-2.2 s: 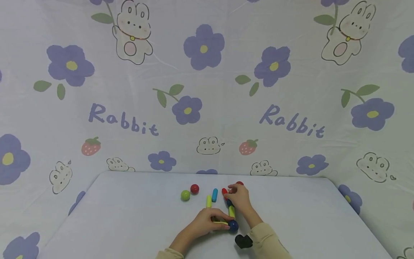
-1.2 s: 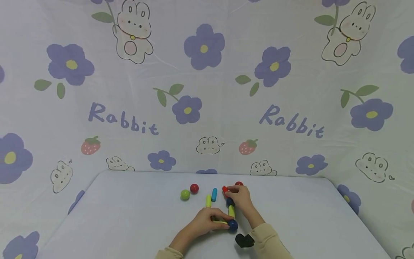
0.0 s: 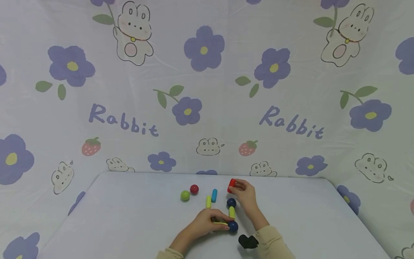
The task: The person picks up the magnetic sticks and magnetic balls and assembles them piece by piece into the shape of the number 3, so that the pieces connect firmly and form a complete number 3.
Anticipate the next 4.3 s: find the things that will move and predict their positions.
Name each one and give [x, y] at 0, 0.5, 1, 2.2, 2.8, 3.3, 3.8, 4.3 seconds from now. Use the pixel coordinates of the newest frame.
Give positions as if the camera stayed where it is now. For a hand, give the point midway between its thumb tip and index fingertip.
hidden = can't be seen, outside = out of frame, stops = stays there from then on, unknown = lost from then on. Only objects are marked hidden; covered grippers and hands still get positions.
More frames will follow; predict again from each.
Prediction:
red magnetic stick: [232, 186] [231, 191] stops
red magnetic ball: [239, 185] [239, 185] [239, 185] [239, 186] [239, 184] [234, 180] [231, 183] [230, 184]

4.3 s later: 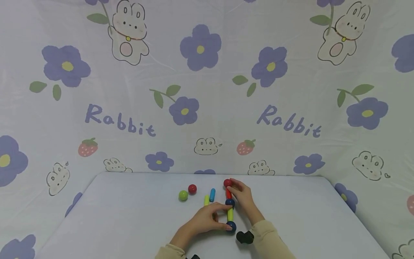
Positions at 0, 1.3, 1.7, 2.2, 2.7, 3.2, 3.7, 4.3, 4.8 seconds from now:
light blue magnetic stick: [212, 195] [212, 195] [212, 194] [213, 194] [213, 193] [214, 189] [213, 187] [215, 185] [216, 185]
left hand: [232, 208] [217, 188] [217, 190] [216, 189] [216, 188] [216, 183] [215, 181] stops

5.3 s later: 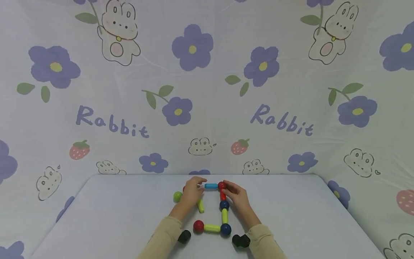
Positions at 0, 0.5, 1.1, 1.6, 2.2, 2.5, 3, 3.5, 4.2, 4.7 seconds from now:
red magnetic ball: [184, 189] [184, 189] [184, 189] [184, 189] [186, 188] [192, 186] [199, 185] stops
left hand: [210, 180] [209, 193] [204, 197] [198, 180] [194, 182] [200, 179] [206, 179] stops

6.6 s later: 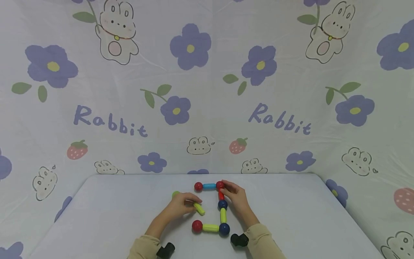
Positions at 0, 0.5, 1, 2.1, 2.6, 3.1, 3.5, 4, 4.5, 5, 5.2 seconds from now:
yellow-green magnetic stick: [199, 209] [201, 208] [201, 209] [206, 206] [208, 205] stops
left hand: [202, 198] [204, 201] [204, 200] [209, 198] [210, 197] [212, 197] [211, 196] [198, 184] [187, 183] [186, 187] [186, 187]
right hand: [224, 180] [224, 180] [225, 184] [225, 193] stops

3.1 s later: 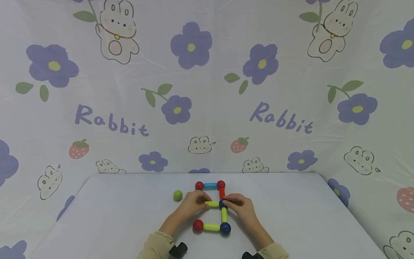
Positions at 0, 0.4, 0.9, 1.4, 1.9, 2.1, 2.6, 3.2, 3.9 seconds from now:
green magnetic ball: [178, 196] [178, 196] [178, 196] [178, 196] [177, 194] [178, 194] [188, 197] [197, 203] hidden
left hand: [213, 197] [212, 195] [199, 183] [188, 183] [187, 186] [187, 187] [195, 190] [204, 195] unknown

